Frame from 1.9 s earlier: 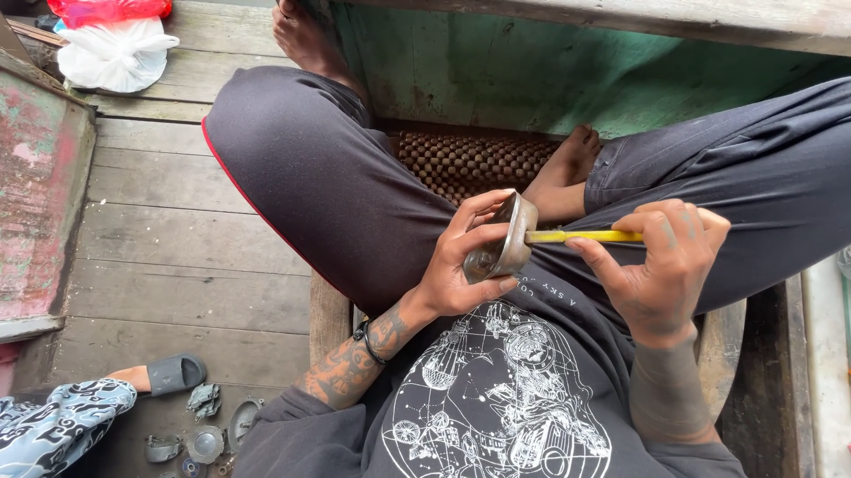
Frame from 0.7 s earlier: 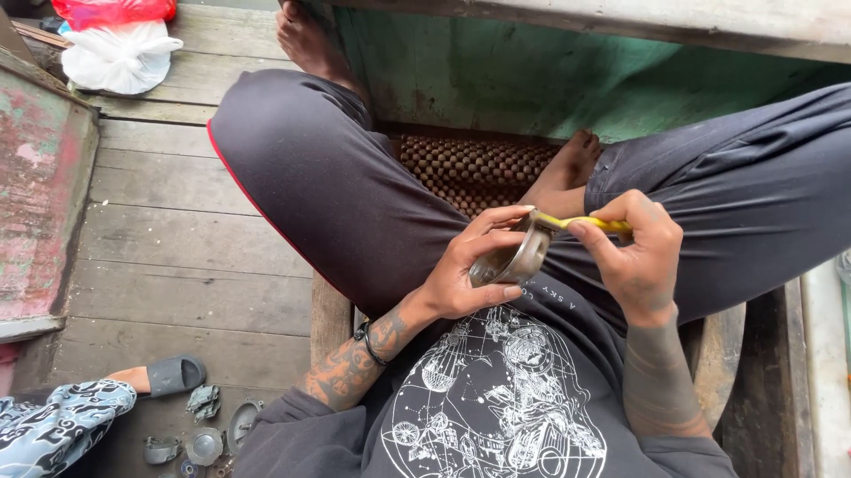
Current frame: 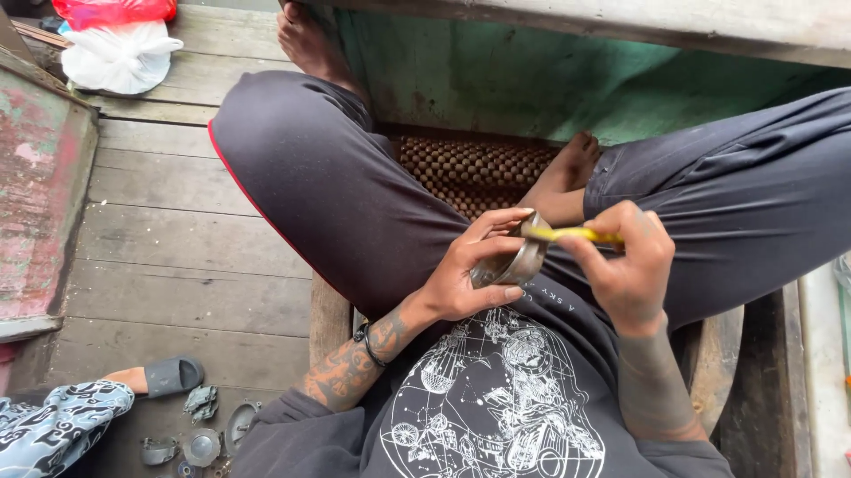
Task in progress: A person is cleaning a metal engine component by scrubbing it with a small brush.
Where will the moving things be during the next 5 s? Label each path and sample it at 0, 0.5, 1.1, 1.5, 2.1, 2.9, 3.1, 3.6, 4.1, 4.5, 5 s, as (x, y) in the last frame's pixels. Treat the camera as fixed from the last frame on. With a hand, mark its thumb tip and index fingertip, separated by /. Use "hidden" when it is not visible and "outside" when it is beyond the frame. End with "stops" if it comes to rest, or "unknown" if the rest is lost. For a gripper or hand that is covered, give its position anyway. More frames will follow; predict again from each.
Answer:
small yellow-handled brush: (573, 234) (560, 252) (563, 254) (569, 243) (568, 247) (569, 247) (572, 242) (558, 261) (565, 266) (575, 248) (566, 268)
left hand: (525, 299)/(537, 247) (523, 299)/(537, 245) (521, 301)/(537, 247) (522, 300)/(537, 244) (521, 300)/(535, 239) (521, 301)/(538, 241) (522, 296)/(537, 238) (522, 295)/(536, 236) (519, 311)/(542, 253) stops
right hand: (559, 233)/(593, 231) (547, 252)/(580, 245) (550, 253)/(584, 248) (556, 240)/(589, 237) (557, 244)/(589, 241) (556, 249)/(594, 244) (561, 245)/(600, 236) (548, 266)/(589, 251) (553, 270)/(586, 250) (565, 255)/(594, 235) (551, 280)/(581, 254)

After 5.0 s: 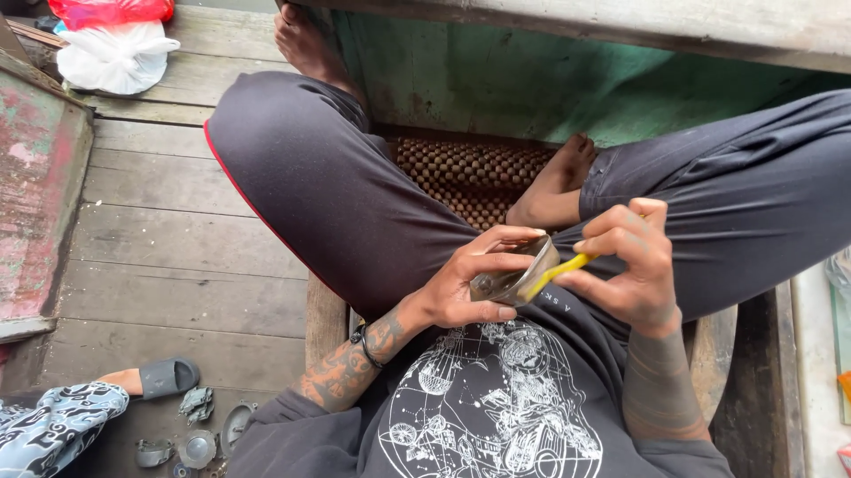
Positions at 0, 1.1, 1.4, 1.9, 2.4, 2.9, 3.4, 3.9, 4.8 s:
small yellow-handled brush: (561, 270) (561, 260) (566, 255) (574, 244) (571, 251) (577, 249) (577, 259) (576, 251) (566, 260)
right hand: (547, 281)/(576, 255) (548, 267)/(572, 251) (551, 257)/(578, 252) (563, 245)/(593, 245) (551, 258)/(585, 249) (563, 253)/(597, 247) (562, 262)/(595, 252) (563, 256)/(597, 247) (552, 273)/(579, 250)

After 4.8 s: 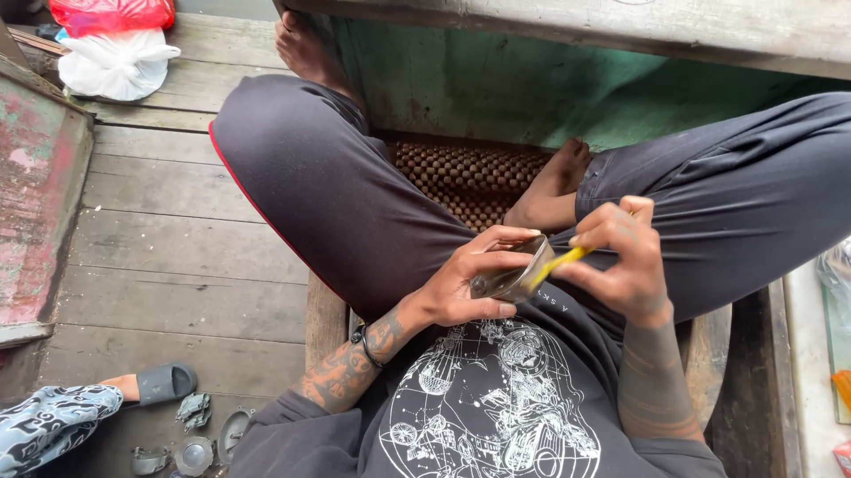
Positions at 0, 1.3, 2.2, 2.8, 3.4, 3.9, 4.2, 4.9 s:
small yellow-handled brush: (561, 260) (549, 279) (561, 267) (565, 240) (569, 240) (577, 242) (575, 240) (583, 235)
left hand: (513, 315)/(537, 259) (512, 301)/(537, 256) (515, 317)/(541, 264) (489, 312)/(527, 254) (488, 308)/(531, 257) (493, 306)/(534, 260) (489, 303)/(530, 257) (490, 295)/(530, 258)
right hand: (547, 273)/(574, 250) (536, 291)/(573, 264) (549, 276)/(575, 256) (559, 237)/(566, 241) (559, 242)/(571, 234) (570, 244)/(579, 238) (568, 240)/(577, 238) (573, 238)/(599, 241)

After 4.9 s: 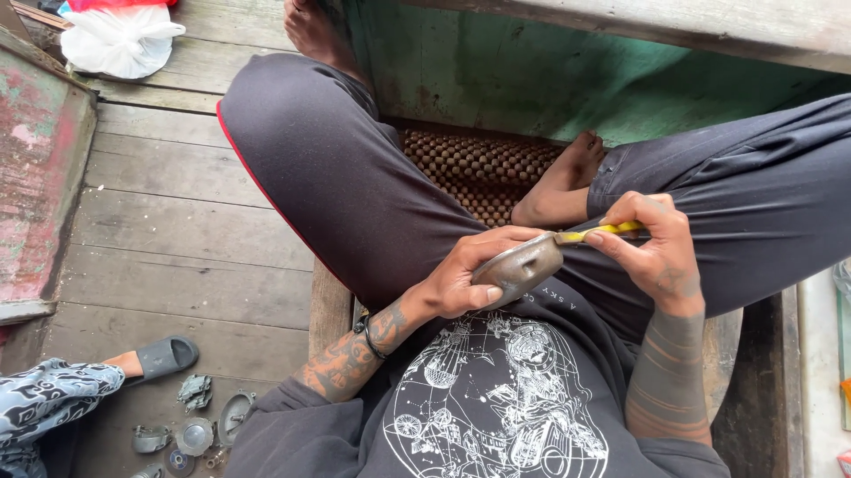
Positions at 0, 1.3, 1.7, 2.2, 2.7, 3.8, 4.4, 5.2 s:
small yellow-handled brush: (596, 232) (593, 236) (584, 241) (571, 250) (572, 247) (562, 257) (569, 274) (559, 251)
left hand: (500, 291)/(542, 254) (500, 296)/(542, 258) (520, 304)/(543, 245) (513, 295)/(535, 250) (484, 277)/(511, 246) (469, 268)/(495, 246) (453, 245)/(487, 216) (464, 255)/(506, 218)
right hand: (586, 234)/(612, 239) (585, 240)/(612, 236) (573, 241)/(588, 239) (565, 246)/(573, 257) (565, 246)/(578, 252) (553, 252)/(567, 269) (565, 274)/(588, 290) (550, 247)/(576, 267)

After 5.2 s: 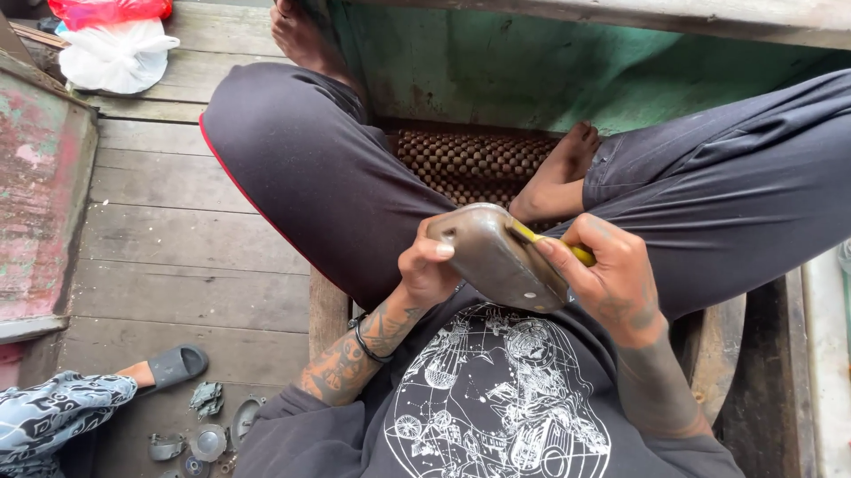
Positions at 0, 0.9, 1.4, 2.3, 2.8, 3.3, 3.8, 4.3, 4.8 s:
small yellow-handled brush: (549, 244) (551, 258) (566, 278) (555, 279) (551, 278) (555, 287) (557, 291) (560, 292) (561, 282)
left hand: (452, 253)/(493, 214) (452, 257)/(501, 217) (434, 244)/(481, 222) (424, 255)/(471, 221) (422, 238)/(468, 217) (429, 241)/(472, 224) (424, 235)/(464, 208) (427, 232)/(463, 206) (432, 233)/(471, 205)
right hand: (540, 241)/(567, 259) (546, 256)/(575, 276) (570, 282)/(618, 296) (558, 286)/(596, 300) (556, 287)/(596, 296) (563, 295)/(600, 301) (563, 298)/(596, 303) (567, 300)/(598, 306) (567, 286)/(603, 298)

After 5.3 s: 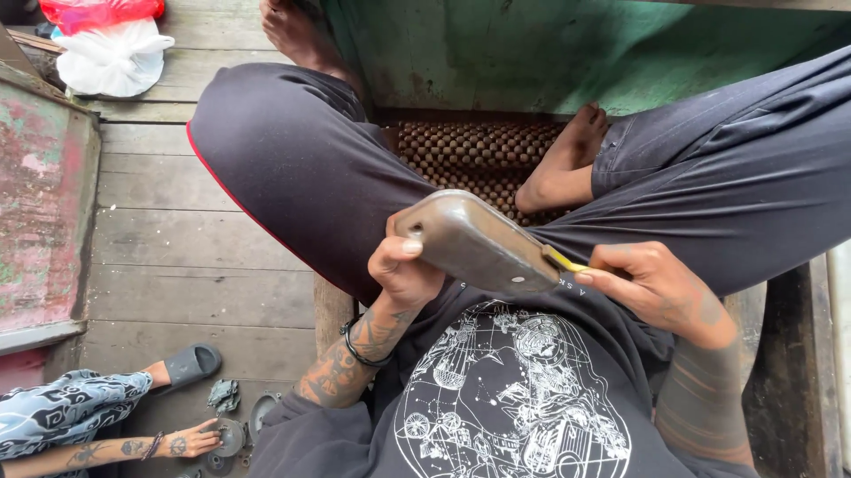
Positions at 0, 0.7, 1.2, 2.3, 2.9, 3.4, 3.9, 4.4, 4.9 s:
metal engine cover: (476, 243) (499, 253) (510, 252) (496, 238) (492, 241) (490, 235) (489, 240) (489, 239) (490, 245)
small yellow-handled brush: (573, 267) (557, 258) (568, 262) (615, 293) (584, 266) (595, 273) (602, 287) (595, 279) (585, 280)
left hand: (417, 244)/(460, 210) (431, 240)/(470, 207) (436, 226)/(461, 210) (417, 215)/(440, 203) (414, 216)/(427, 218) (407, 213)/(421, 212) (410, 214)/(418, 220) (408, 214)/(419, 216) (415, 222)/(443, 210)
right hand: (577, 274)/(616, 289) (566, 264)/(604, 283) (579, 264)/(621, 285) (632, 299)/(652, 314) (595, 272)/(609, 290) (601, 284)/(638, 302) (610, 301)/(651, 314) (605, 289)/(631, 305) (595, 290)/(633, 306)

